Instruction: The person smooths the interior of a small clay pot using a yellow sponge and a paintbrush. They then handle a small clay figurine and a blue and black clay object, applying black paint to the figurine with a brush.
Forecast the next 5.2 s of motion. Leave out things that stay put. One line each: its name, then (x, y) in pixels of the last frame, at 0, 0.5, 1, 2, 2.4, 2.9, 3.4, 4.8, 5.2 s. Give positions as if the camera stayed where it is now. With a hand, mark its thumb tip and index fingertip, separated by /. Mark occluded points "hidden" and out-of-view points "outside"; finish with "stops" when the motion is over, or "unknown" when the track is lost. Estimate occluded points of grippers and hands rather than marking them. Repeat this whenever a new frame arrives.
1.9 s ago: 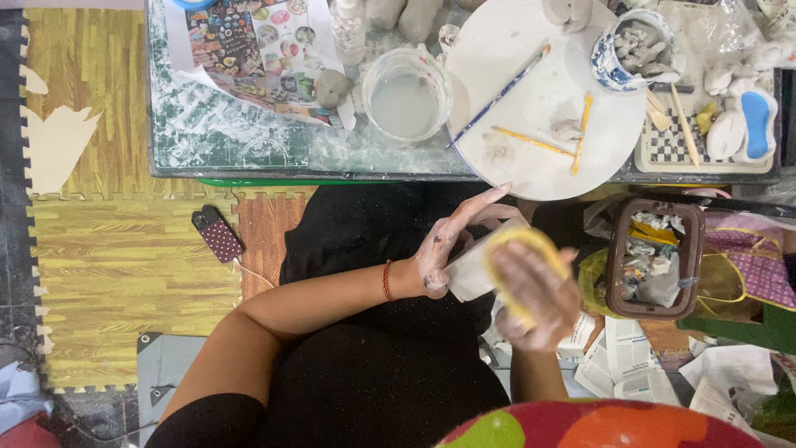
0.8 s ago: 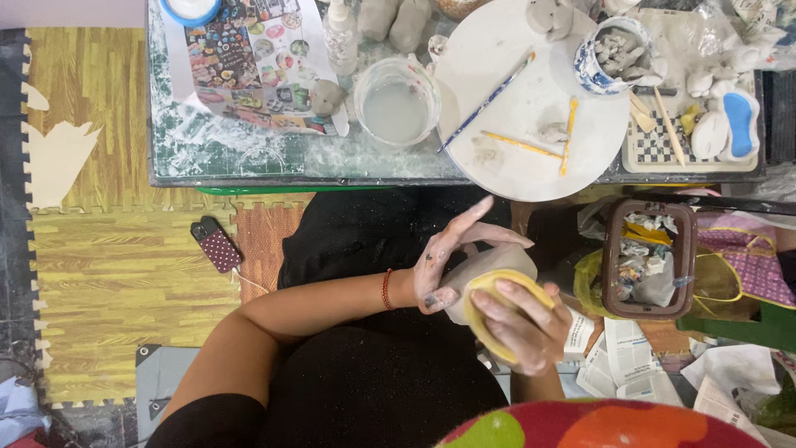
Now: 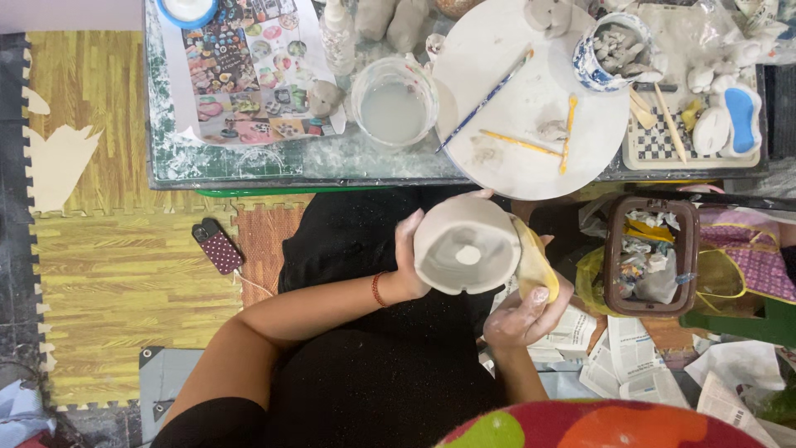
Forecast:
small grey clay pot: (466, 246) (458, 234) (462, 234) (454, 204) (466, 204) (487, 233) (492, 220) (451, 225) (447, 217)
yellow sponge: (536, 259) (515, 266) (509, 274) (460, 266) (462, 260) (456, 269) (490, 255) (570, 236) (446, 230)
left hand: (414, 209)/(486, 197) (425, 185)/(491, 174) (418, 185)/(477, 178) (394, 184)/(439, 173) (402, 189)/(451, 177) (454, 204)/(490, 190) (468, 219)/(514, 232) (410, 195)/(457, 154) (415, 198)/(455, 153)
right hand: (542, 291)/(538, 269) (514, 289)/(518, 225) (503, 305)/(528, 248) (452, 297)/(448, 262) (441, 287)/(446, 268) (438, 308)/(437, 278) (480, 284)/(469, 268) (575, 238)/(613, 234) (442, 240)/(431, 221)

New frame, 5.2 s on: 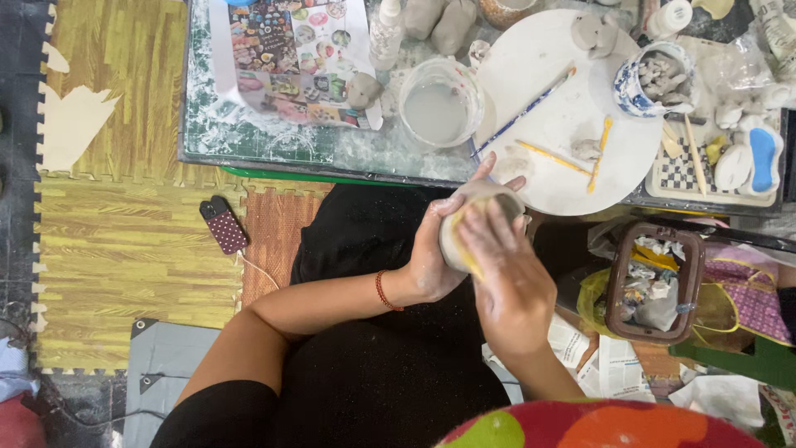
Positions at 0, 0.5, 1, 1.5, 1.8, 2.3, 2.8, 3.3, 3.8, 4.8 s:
small grey clay pot: (479, 221) (495, 234) (486, 229) (487, 216) (483, 222) (478, 244) (476, 227) (475, 224) (454, 208) (463, 212)
yellow sponge: (479, 234) (478, 292) (638, 288) (456, 267) (489, 303) (539, 229) (528, 256) (568, 268) (486, 281) (546, 265)
left hand: (452, 199)/(493, 159) (463, 195)/(522, 174) (463, 197)/(518, 160) (458, 200)/(508, 152) (457, 186)/(514, 153) (472, 188)/(522, 199) (441, 185)/(509, 150) (431, 188)/(500, 151) (400, 186)/(456, 143) (419, 174)/(484, 150)
right hand: (473, 243)/(466, 223) (482, 321)/(466, 292) (649, 300)/(645, 271) (448, 284)/(447, 259) (493, 314)/(463, 291) (523, 248)/(515, 230) (525, 269)/(515, 247) (562, 294)/(564, 270) (498, 305)/(499, 281) (541, 265)/(537, 259)

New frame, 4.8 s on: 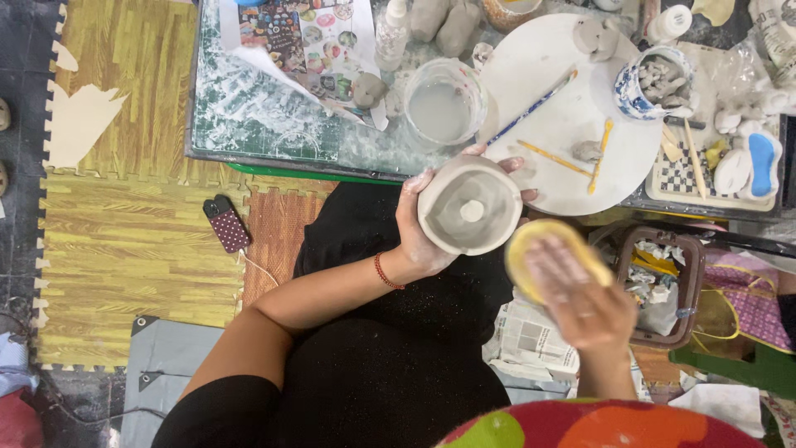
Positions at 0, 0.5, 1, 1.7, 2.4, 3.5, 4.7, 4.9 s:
small grey clay pot: (469, 207) (453, 205) (468, 219) (466, 218) (470, 218) (462, 223) (473, 218) (471, 213)
yellow sponge: (552, 260) (513, 226) (550, 243) (531, 269) (512, 255) (505, 212) (530, 253) (490, 313)
left hand: (425, 168)/(490, 144) (406, 185)/(466, 144) (419, 206)/(475, 163) (416, 198)/(474, 160) (426, 209)/(473, 162) (436, 204)/(474, 165) (421, 184)/(484, 165) (420, 184)/(480, 153)
right hand: (547, 260)/(543, 254) (496, 233)/(492, 222) (538, 286)/(548, 243) (519, 284)/(506, 270) (496, 256)/(497, 242) (496, 234)/(489, 198) (516, 270)/(519, 248) (500, 323)/(494, 299)

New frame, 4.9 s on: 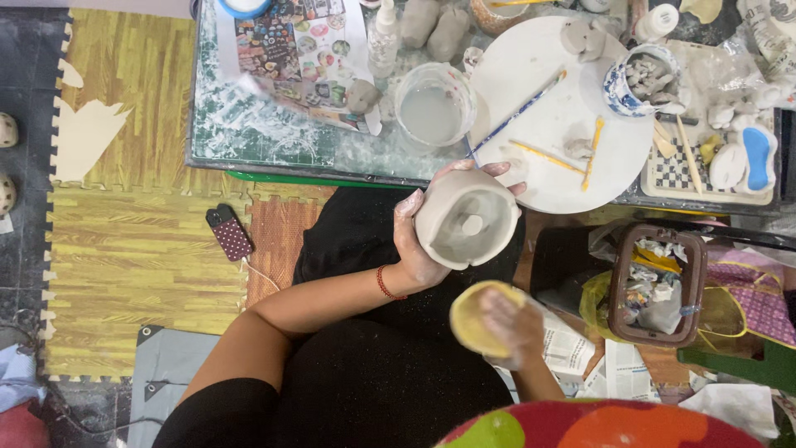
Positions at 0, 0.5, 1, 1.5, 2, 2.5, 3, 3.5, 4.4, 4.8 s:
small grey clay pot: (466, 219) (467, 211) (473, 231) (486, 219) (466, 256) (474, 241) (478, 237) (478, 235) (478, 231) (475, 236)
yellow sponge: (488, 319) (455, 248) (560, 211) (464, 252) (512, 230) (531, 229) (539, 237) (537, 237) (537, 238) (532, 254)
left hand: (416, 192)/(473, 162) (418, 201)/(467, 171) (433, 204)/(487, 185) (428, 203)/(485, 188) (428, 237)/(460, 150) (430, 206)/(490, 174) (429, 185)/(505, 189) (433, 189)/(506, 178) (433, 181)/(507, 170) (438, 196)/(492, 197)
right hand: (498, 328)/(491, 304) (448, 273)/(442, 243) (557, 223)/(554, 189) (453, 281)/(437, 251) (508, 242)/(499, 212) (537, 243)/(535, 219) (543, 263)/(543, 232) (537, 261)/(536, 232) (521, 265)/(542, 218) (509, 282)/(537, 231)

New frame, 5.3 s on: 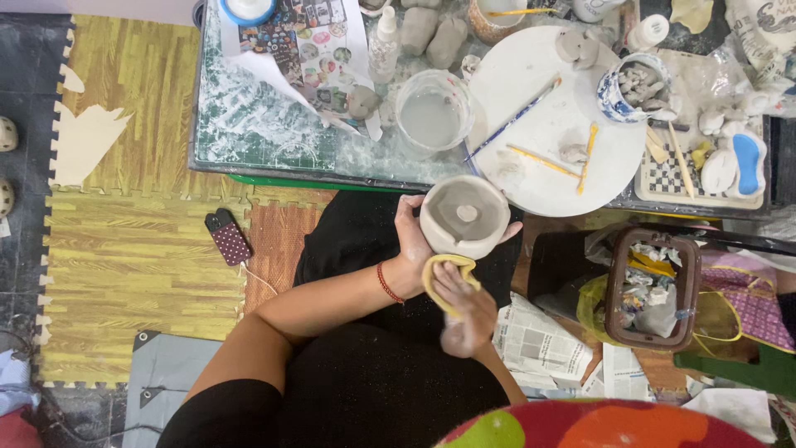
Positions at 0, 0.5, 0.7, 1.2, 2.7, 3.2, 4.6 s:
small grey clay pot: (464, 217) (470, 219) (460, 208) (467, 212) (463, 221) (463, 223) (486, 229)
yellow sponge: (449, 280) (512, 247) (483, 285) (478, 259) (494, 270) (481, 231) (466, 261)
left hand: (425, 195)/(483, 183) (422, 203)/(453, 173) (418, 195)/(437, 164) (439, 203)/(460, 174) (419, 199)/(441, 168) (455, 214)/(457, 184) (453, 202)/(480, 190)
right hand: (452, 305)/(454, 278) (511, 274)/(506, 255) (488, 305)/(496, 272) (462, 286)/(451, 269) (504, 272)/(502, 253) (491, 213)/(492, 197) (456, 293)/(465, 286)

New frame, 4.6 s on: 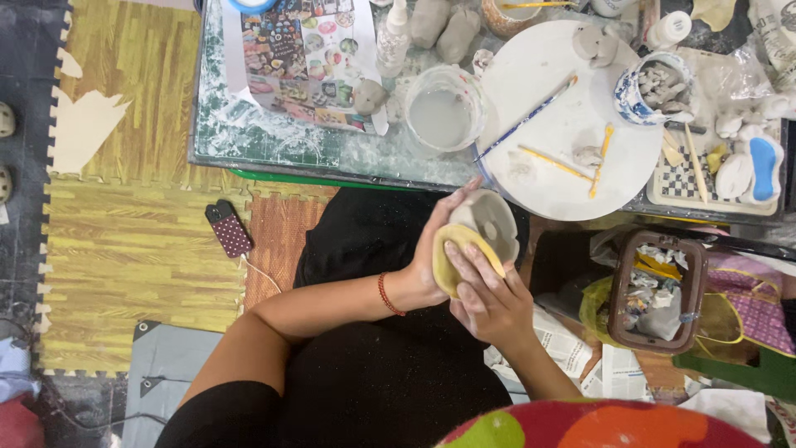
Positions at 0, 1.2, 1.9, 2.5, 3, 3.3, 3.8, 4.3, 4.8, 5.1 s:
small grey clay pot: (486, 224) (501, 239) (489, 288) (487, 265) (483, 257) (476, 251) (482, 236) (476, 209) (449, 190) (457, 207)
yellow sponge: (465, 258) (486, 264) (538, 277) (541, 255) (545, 260) (527, 284) (511, 289) (496, 296) (463, 261) (537, 253)
left hand: (453, 196)/(481, 183) (458, 191)/(524, 218) (497, 233)/(529, 250) (474, 220)/(531, 215) (455, 195)/(509, 201) (442, 187)/(476, 201) (451, 181)/(516, 184) (432, 162)/(504, 154) (391, 153)/(465, 131) (396, 170)/(458, 145)
right hand: (455, 290)/(464, 283) (468, 292)/(479, 285) (553, 279)/(567, 273) (557, 260)/(560, 256) (556, 287)/(555, 281) (528, 316)/(530, 292) (500, 310)/(532, 258) (509, 308)/(521, 282) (459, 287)/(452, 254) (534, 283)/(539, 262)

